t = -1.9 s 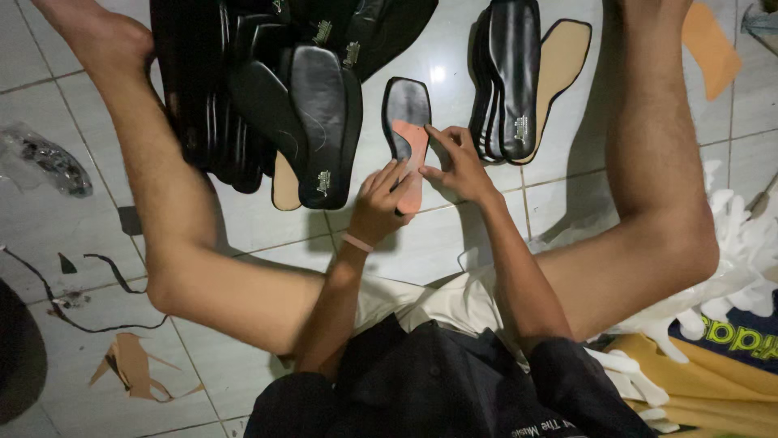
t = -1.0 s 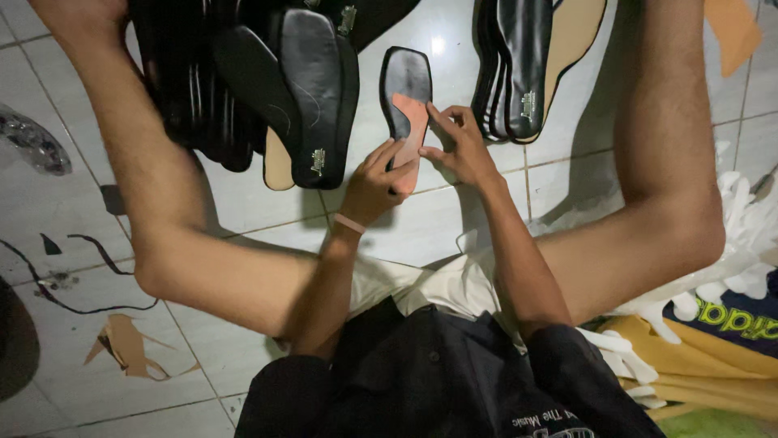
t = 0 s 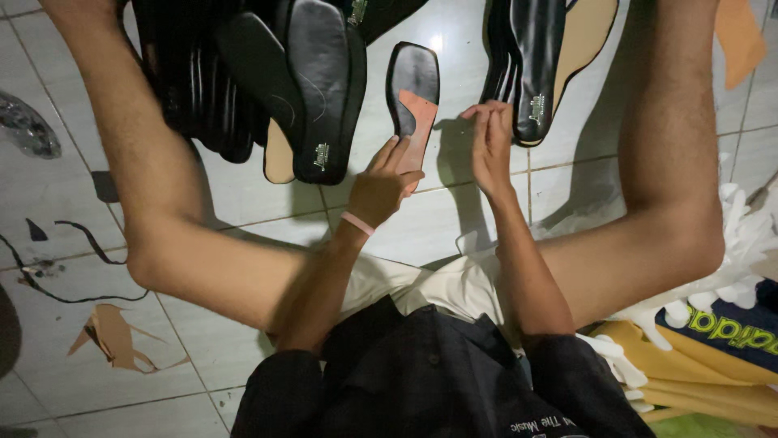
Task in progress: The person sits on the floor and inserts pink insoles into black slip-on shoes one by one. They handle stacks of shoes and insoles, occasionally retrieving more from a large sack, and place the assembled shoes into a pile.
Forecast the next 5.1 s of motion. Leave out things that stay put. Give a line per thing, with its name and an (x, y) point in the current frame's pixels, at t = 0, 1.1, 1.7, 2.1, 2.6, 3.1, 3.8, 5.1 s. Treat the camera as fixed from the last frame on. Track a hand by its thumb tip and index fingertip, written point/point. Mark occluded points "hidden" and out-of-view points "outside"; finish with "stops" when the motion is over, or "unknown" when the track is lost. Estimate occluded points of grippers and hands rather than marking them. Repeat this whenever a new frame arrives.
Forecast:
pink insole-shaped template: (417, 134) (418, 135) (314, 110) (420, 141) (415, 142) (415, 141) (418, 135) (401, 118)
thin marking pen: (466, 114) (407, 102) (468, 112) hidden hidden hidden (440, 115) hidden
black insole: (411, 112) (411, 112) (298, 67) (304, 88) stops
black insole: hidden hidden (410, 114) (410, 114) (410, 114) (410, 114) (410, 114) (405, 96)
left hand: (410, 191)/(422, 176) (425, 181)/(414, 161) (341, 149)/(314, 144) (419, 182)/(402, 143) (400, 194)/(408, 158) (403, 197)/(413, 163) (412, 175)/(412, 168) (400, 164)/(387, 153)
right hand: (482, 111)/(468, 115) (423, 107)/(410, 95) (501, 114)/(487, 114) (440, 141)/(445, 114) (428, 147)/(434, 104) (426, 146)/(433, 104) (447, 118)/(437, 115) (568, 75)/(591, 73)

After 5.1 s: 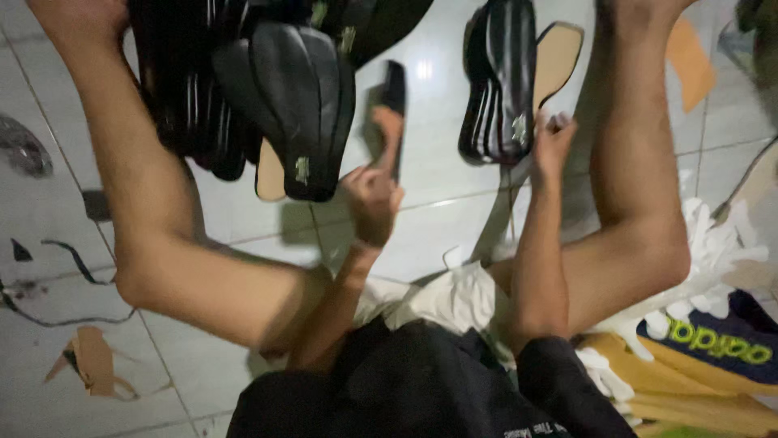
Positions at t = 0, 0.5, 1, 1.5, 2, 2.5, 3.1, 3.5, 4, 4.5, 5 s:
pink insole-shaped template: (389, 140) (315, 135) (411, 117) (378, 149) (376, 154) (376, 154) (376, 154) (376, 154) (376, 154) (357, 154) (464, 73)
black insole: (393, 119) (281, 110) (291, 119) (291, 119) (291, 119) hidden hidden hidden hidden hidden hidden
black insole with tan underside: (550, 83) (553, 64) (540, 61) (546, 88) (498, 81) hidden hidden hidden (470, 87) (448, 103) (433, 119)
stack of black insoles: (501, 83) (501, 83) (501, 83) (501, 83) (497, 90) (481, 121) (473, 95) (487, 103) (467, 95) (446, 107) (431, 124)
large pile of black insoles: (239, 91) (239, 91) (239, 91) (239, 91) (239, 91) (239, 91) (239, 91) (204, 81) (179, 81) stops
left hand: (388, 183)/(376, 172) (333, 176)/(306, 171) (416, 154)/(396, 134) (422, 163)/(400, 143) (500, 89)/(477, 67) (419, 88)/(409, 57) (446, 100)/(406, 59) (314, 136)/(260, 90) (270, 116)/(171, 68) (373, 170)/(352, 165) (477, 111)/(456, 75)
right hand: (542, 101)/(563, 100) (524, 103)/(544, 88) (502, 94)/(529, 77) (511, 92)/(558, 78) (486, 89)/(500, 81) (462, 151)/(512, 107) (463, 130)/(516, 79) (463, 125)/(521, 93) (450, 104)/(457, 92) (425, 118)/(455, 108) (385, 135)/(407, 126)

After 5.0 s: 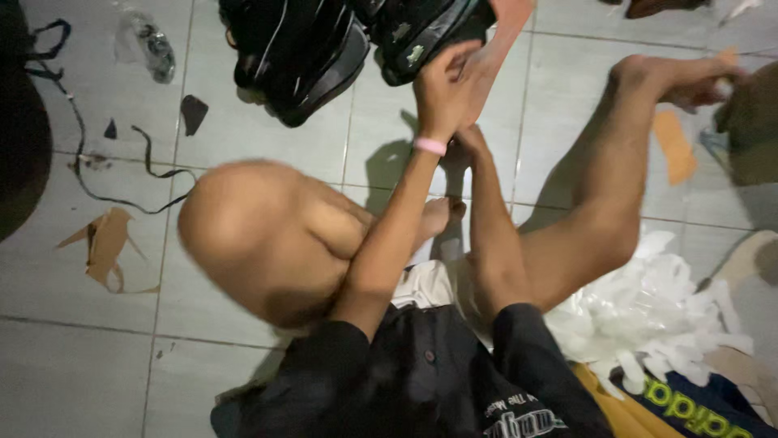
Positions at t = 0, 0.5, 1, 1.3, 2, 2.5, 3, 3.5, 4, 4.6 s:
pink insole-shaped template: (492, 55) (435, 145) (444, 157) (446, 161) (445, 163) (445, 163) (450, 161) (451, 158) (450, 151) (376, 132)
thin marking pen: hidden hidden hidden hidden hidden hidden (460, 141) (454, 137) (479, 107) (494, 144)
black insole with tan underside: (462, 114) (449, 128) (449, 128) (449, 128) (449, 128) (449, 128) (449, 128) (449, 128) (450, 118) (407, 101)
stack of black insoles: (459, 122) (445, 137) stops
left hand: (494, 40)/(486, 15) (436, 146)/(429, 134) (420, 186)/(443, 141) (424, 196)/(447, 159) (427, 199)/(447, 168) (428, 195)/(448, 165) (430, 197)/(445, 166) (431, 194)/(445, 164) (451, 170)/(442, 157) (387, 130)/(380, 112)
right hand: (425, 90)/(442, 105) (449, 125)/(486, 114) (461, 161)/(483, 130) (449, 171)/(476, 129) (448, 177)/(470, 133) (448, 177)/(469, 132) (480, 140)/(472, 137) (463, 137)/(455, 134) (497, 111)/(484, 105) (525, 145)/(511, 147)

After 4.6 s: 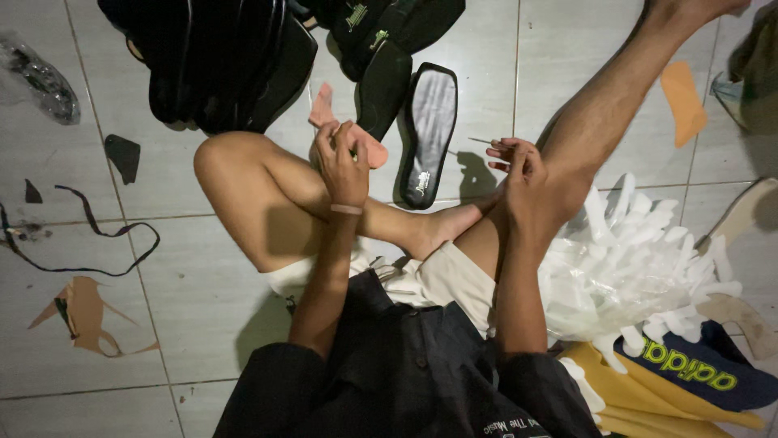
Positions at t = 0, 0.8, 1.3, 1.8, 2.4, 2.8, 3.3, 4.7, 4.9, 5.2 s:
pink insole-shaped template: (346, 131) (442, 142) (436, 157) (431, 155) (432, 153) (433, 148) (433, 142) (432, 152) stops
thin marking pen: (486, 142) hidden hidden hidden (456, 128) (436, 148) (439, 112) hidden hidden hidden
left hand: (360, 141)/(348, 124) (447, 169)/(450, 131) (410, 207)/(433, 174) (423, 210)/(432, 168) (422, 208)/(434, 170) (423, 209)/(433, 174) (439, 178)/(427, 168) (416, 212)/(431, 175) stops
right hand: (523, 145)/(505, 143) (499, 141)/(485, 146) (440, 160)/(458, 124) (442, 158)/(454, 127) (486, 138)/(474, 137) (446, 150)/(440, 146) (460, 114)/(450, 108) (440, 168)/(451, 122) (440, 168)/(449, 123) (452, 155)/(462, 122)

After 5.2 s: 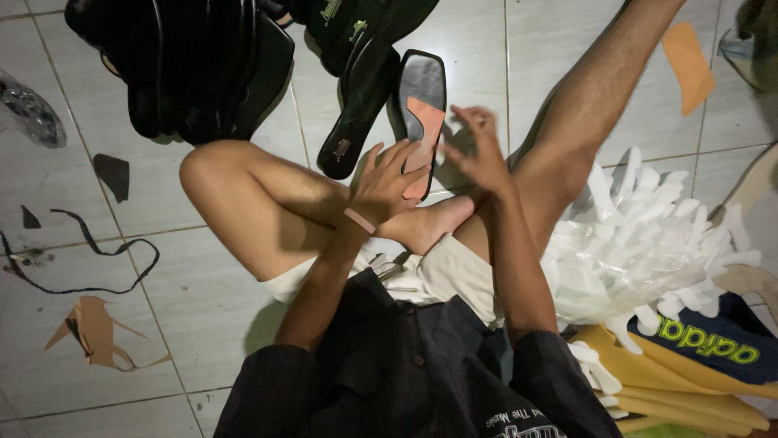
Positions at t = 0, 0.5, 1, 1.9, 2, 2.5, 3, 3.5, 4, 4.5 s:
thin marking pen: hidden (425, 138) (416, 106) (470, 132) hidden hidden hidden (468, 113) (450, 115) (421, 143)
left hand: (416, 204)/(427, 169) (416, 201)/(424, 169) (429, 198)/(423, 168) (410, 157)/(404, 144) (421, 167)/(413, 148) (413, 211)/(427, 166) (414, 210)/(434, 175) (417, 206)/(435, 171) (416, 209)/(428, 176) (415, 202)/(423, 180)
right hand: (445, 144)/(453, 109) (434, 137)/(427, 135) (434, 116)/(422, 105) (493, 115)/(481, 123) (473, 121)/(469, 119) (438, 153)/(443, 111) (438, 152)/(441, 111) (485, 113)/(472, 114) (467, 121)/(454, 118) (435, 143)/(427, 137)

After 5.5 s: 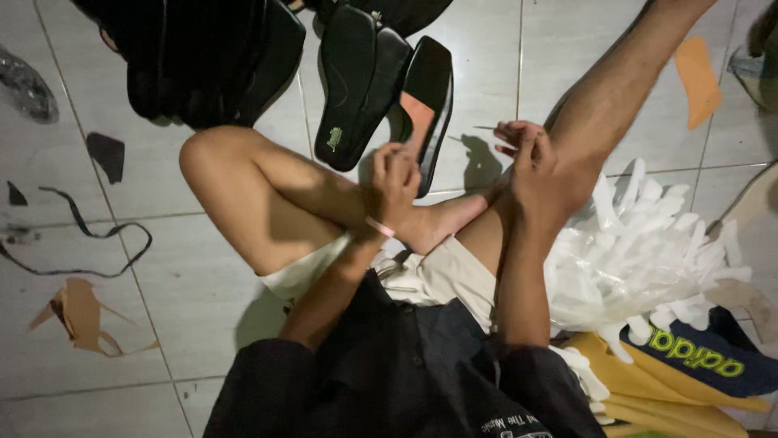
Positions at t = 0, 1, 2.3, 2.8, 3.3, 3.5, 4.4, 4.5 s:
pink insole-shaped template: (416, 131) (431, 138) (425, 143) (425, 142) (428, 140) stops
thin marking pen: (489, 128) hidden hidden hidden hidden (423, 99) hidden hidden
black insole: (419, 107) (349, 89) (349, 89) (349, 89) (349, 89) (349, 89) hidden hidden
left hand: (413, 163)/(407, 155) (413, 187)/(418, 144) (411, 202)/(431, 177) (411, 198)/(426, 177) (419, 196)/(427, 176) (430, 176)/(423, 164) (427, 177)/(430, 155) (426, 185)/(424, 151)
right hand: (531, 125)/(513, 123) (460, 134)/(468, 115) (437, 146)/(450, 113) (440, 145)/(430, 137) (442, 123)/(435, 114) (442, 100)/(435, 91) (468, 123)/(464, 118) (448, 139)/(453, 110)

